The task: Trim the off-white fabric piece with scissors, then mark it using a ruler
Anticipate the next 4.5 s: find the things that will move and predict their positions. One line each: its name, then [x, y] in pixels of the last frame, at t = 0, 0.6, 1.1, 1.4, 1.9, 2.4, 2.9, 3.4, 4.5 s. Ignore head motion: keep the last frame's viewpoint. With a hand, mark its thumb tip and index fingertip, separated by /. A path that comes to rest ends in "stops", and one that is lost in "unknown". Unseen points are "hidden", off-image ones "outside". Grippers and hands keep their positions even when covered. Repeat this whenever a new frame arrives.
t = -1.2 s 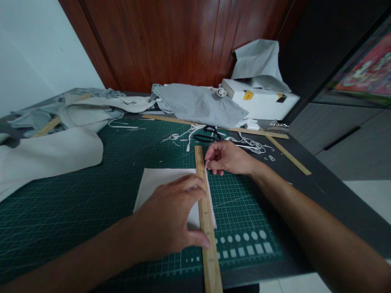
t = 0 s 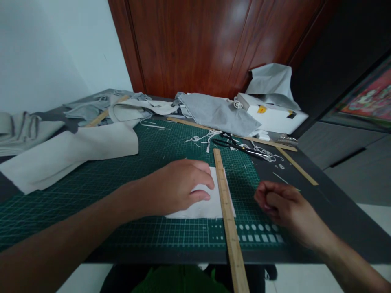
off-white rectangular fabric piece: [200, 192] [200, 192] [201, 190] [200, 189] [198, 185] [200, 192] [192, 208] [193, 205] [193, 205]
wooden ruler: [229, 216] [228, 216] [251, 193] [252, 189] [249, 185] [253, 187] [249, 185] [243, 179] [240, 173]
left hand: [208, 196]/[213, 195] [172, 220]/[178, 224] [173, 215]/[174, 225] [171, 211]/[174, 219] [155, 188]/[168, 194] [192, 225]/[195, 207] [179, 252]/[206, 217] [187, 242]/[213, 216] [186, 215]/[210, 198]
right hand: [261, 200]/[264, 206] [230, 234]/[240, 242] [267, 212]/[274, 218] [269, 207]/[276, 212] [265, 203]/[273, 211] [267, 204]/[273, 211] [262, 202]/[268, 203] [250, 188]/[254, 186] [245, 181]/[251, 185]

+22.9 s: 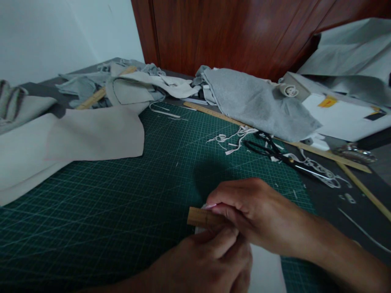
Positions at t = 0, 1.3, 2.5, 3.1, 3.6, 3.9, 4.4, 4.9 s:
wooden ruler: [266, 230] [266, 229] [270, 231] [271, 231] [272, 232] [272, 231] [274, 232] [275, 232]
small pink tailor's chalk: [211, 206] [210, 206] [211, 204] [218, 208] [234, 212] [249, 215] [271, 219] [293, 214]
left hand: [252, 285]/[249, 258] [239, 271]/[247, 249] [244, 279]/[248, 255] [243, 284]/[248, 253] outside/[251, 251] outside/[251, 251] outside/[251, 251] outside/[251, 251]
right hand: [216, 204]/[211, 219] [218, 209]/[217, 222] [215, 203]/[211, 218] [222, 208]/[217, 224] [243, 214]/[235, 226] [255, 218]/[249, 228] [281, 221]/[269, 227] [302, 216]/[290, 215]

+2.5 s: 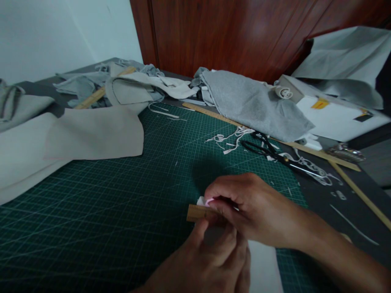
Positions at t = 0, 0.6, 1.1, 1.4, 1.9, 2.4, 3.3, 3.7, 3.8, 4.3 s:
small pink tailor's chalk: [210, 201] [217, 205] [231, 209] [246, 211] [266, 215] [288, 209] [268, 214] [264, 213] [263, 213] hidden
left hand: [241, 272]/[245, 250] [241, 276]/[245, 247] [248, 284]/[248, 245] [246, 286]/[248, 246] [249, 291]/[248, 245] outside/[248, 246] outside/[249, 248] outside/[250, 246] outside/[250, 245] [245, 281]/[249, 245]
right hand: [214, 200]/[210, 214] [221, 205]/[215, 220] [240, 210]/[233, 221] [252, 213]/[246, 223] [276, 216]/[265, 222] [296, 211]/[285, 210] [275, 210]/[265, 223] unknown

